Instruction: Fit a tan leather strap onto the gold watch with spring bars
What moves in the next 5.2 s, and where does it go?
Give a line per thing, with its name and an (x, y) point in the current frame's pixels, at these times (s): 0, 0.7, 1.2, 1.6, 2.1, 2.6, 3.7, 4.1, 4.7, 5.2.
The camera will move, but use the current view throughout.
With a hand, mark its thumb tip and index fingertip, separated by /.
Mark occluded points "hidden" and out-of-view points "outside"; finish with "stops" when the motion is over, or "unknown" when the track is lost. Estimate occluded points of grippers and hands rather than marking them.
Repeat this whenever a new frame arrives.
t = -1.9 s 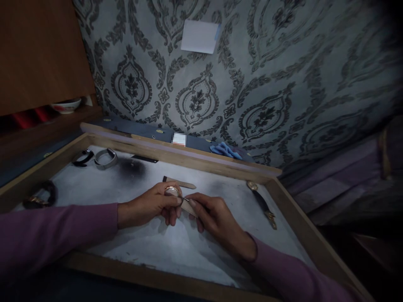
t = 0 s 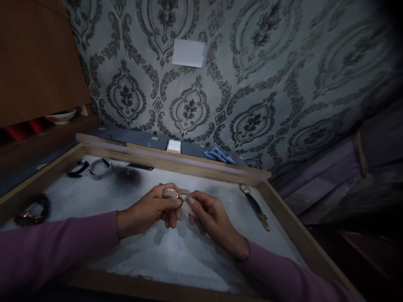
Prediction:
left hand: (187, 201)/(179, 201) (186, 203)/(179, 202) (186, 203)/(178, 203) (187, 205)/(179, 209) stops
right hand: (187, 197)/(187, 212) (184, 199)/(183, 213) (185, 201)/(185, 215) (185, 202)/(185, 217) (185, 203)/(184, 218) (185, 202)/(186, 218) (184, 204)/(185, 219) stops

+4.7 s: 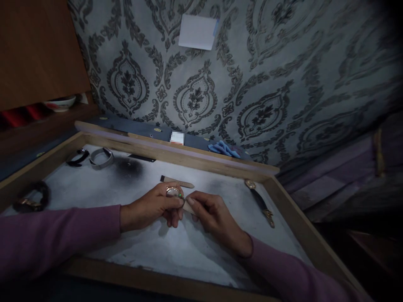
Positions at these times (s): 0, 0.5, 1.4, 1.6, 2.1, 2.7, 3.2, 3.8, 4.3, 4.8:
left hand: (190, 201)/(182, 201) (191, 201)/(182, 200) (188, 200)/(181, 196) (185, 198)/(180, 194) (181, 197)/(181, 196) (187, 199)/(181, 202) (185, 200)/(179, 202) (182, 204)/(180, 203) (183, 196)/(179, 201) (185, 193)/(180, 202)
right hand: (186, 198)/(186, 214) (187, 198)/(187, 213) (188, 196)/(187, 210) (189, 194)/(188, 207) (190, 193)/(189, 206) (190, 194)/(187, 206) stops

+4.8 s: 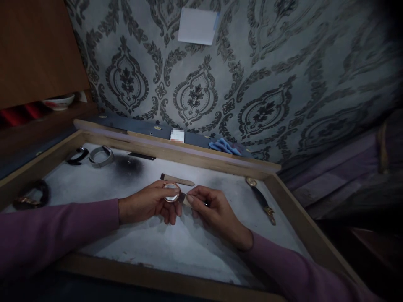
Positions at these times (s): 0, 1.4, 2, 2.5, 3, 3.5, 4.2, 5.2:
left hand: (185, 191)/(180, 199) (181, 201)/(181, 201) (185, 203)/(188, 193) (185, 202)/(185, 195) (184, 203)/(185, 194) (185, 202)/(184, 196) (186, 203)/(185, 197) (185, 202)/(187, 194)
right hand: (185, 196)/(186, 204) (189, 191)/(180, 192) (192, 193)/(181, 191) (192, 193)/(182, 192) stops

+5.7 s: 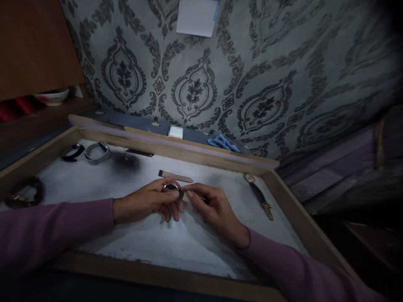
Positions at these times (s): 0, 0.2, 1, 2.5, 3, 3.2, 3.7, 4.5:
tan leather strap piece: (188, 197) (188, 198) (195, 192) (190, 194) stops
left hand: (185, 192)/(180, 195) (183, 183)/(179, 194) (176, 189)/(173, 190) (178, 193)/(174, 191) (177, 194)/(178, 197) stops
right hand: (187, 193)/(177, 192) (187, 192)/(177, 193) (194, 184)/(184, 185) (188, 187)/(181, 188) stops

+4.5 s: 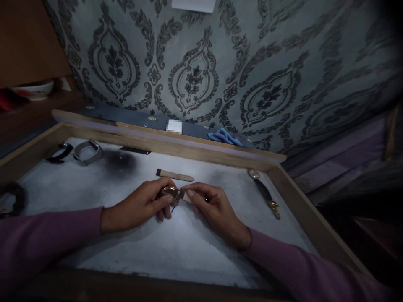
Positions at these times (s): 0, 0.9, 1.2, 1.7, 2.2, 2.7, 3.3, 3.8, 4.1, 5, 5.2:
tan leather strap piece: (188, 197) (188, 198) (188, 200) (188, 199) (188, 200) (188, 201) (188, 204) (187, 203) (187, 206) stops
left hand: (176, 197)/(176, 200) (176, 197)/(176, 200) (177, 197)/(176, 200) (177, 197)/(176, 200) (178, 196)/(177, 199) (184, 198)/(178, 202) (186, 201)/(175, 207) (185, 197)/(174, 207) (184, 198)/(173, 210) (180, 202)/(174, 206) (179, 202)/(172, 207)
right hand: (187, 191)/(178, 191) (188, 192)/(178, 191) (190, 195)/(179, 194) (190, 197)/(178, 194) (190, 196)/(178, 195) (190, 197)/(176, 194) (188, 200)/(177, 197) (187, 199)/(184, 198) (186, 202)/(186, 204) (186, 203)/(186, 207) (187, 199)/(188, 206)

